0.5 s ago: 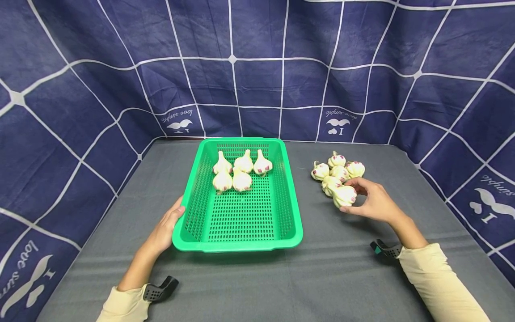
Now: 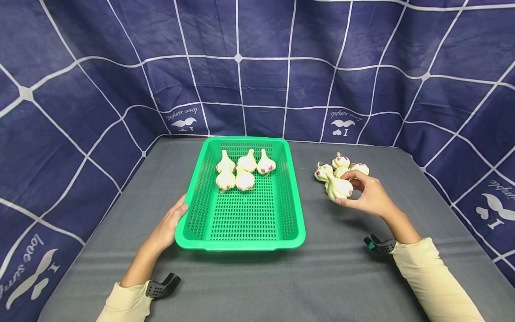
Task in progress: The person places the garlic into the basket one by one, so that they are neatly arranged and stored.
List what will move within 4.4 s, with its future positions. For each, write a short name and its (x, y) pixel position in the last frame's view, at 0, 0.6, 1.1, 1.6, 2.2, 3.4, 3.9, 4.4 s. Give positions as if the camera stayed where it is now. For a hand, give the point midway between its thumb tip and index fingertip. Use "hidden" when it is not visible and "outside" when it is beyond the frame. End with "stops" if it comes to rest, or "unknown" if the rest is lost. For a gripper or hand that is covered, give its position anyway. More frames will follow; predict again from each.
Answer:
white garlic bulb: (340, 188) (324, 176) (314, 171) (303, 169) (291, 164) (274, 163) (269, 169) (265, 178)
right hand: (340, 192) (323, 175) (313, 172) (303, 171) (289, 164) (268, 163) (265, 171) (263, 178)

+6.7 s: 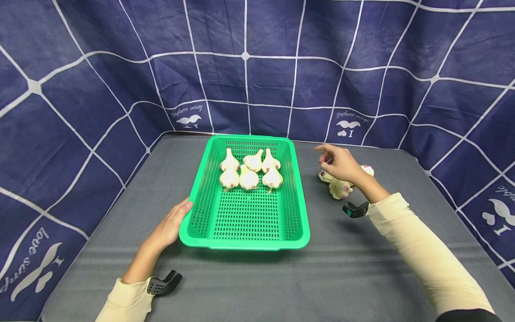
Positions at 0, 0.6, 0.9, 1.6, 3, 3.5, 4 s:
white garlic bulb: (340, 189) (340, 189) (340, 189) (340, 188) (334, 181) (331, 178) (327, 174)
right hand: (317, 156) (335, 168) (336, 182) (339, 191) (330, 185) (326, 182) (322, 176)

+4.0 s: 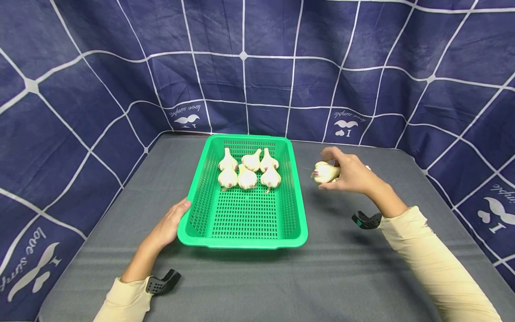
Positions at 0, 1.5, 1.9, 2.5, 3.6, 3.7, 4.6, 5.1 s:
white garlic bulb: (324, 173) (308, 166) (301, 163) (284, 162) (241, 169) (236, 169) (223, 193) (220, 195)
right hand: (320, 175) (303, 170) (300, 170) (277, 164) (240, 173) (234, 175) (220, 198) (218, 198)

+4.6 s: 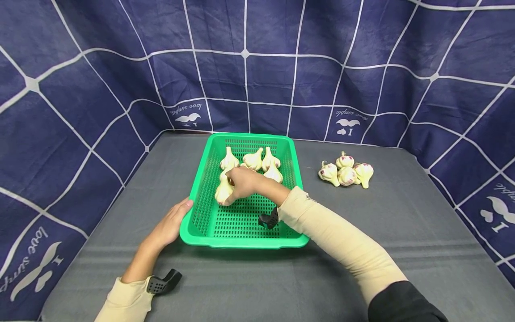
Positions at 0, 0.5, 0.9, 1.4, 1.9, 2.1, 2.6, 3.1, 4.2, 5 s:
right hand: (222, 197) (220, 197) (217, 191) (217, 189) (220, 183) (227, 182) (246, 179) (268, 174) (307, 164) (326, 168)

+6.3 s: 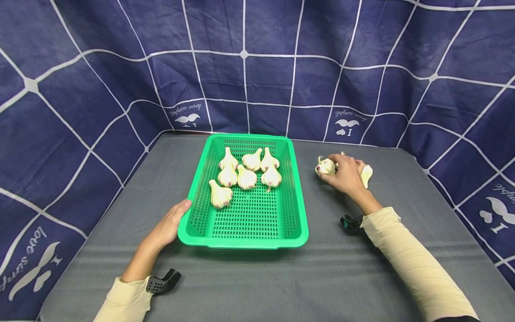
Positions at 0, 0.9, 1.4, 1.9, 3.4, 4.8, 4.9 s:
white garlic bulb: (326, 167) (323, 168) (322, 167) (319, 163) (305, 155) (276, 168) (273, 169)
right hand: (323, 167) (317, 167) (315, 165) (317, 163) (302, 154) (267, 171) (267, 172)

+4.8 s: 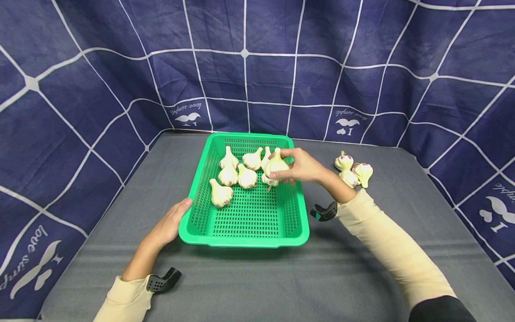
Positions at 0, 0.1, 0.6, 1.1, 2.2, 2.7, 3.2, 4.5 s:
white garlic bulb: (277, 167) (274, 168) (262, 173) (248, 179) (243, 195) (242, 195) (242, 202) (242, 201)
right hand: (268, 170) (268, 171) (263, 178) (248, 185) (242, 200) (241, 196) (240, 198) (243, 193)

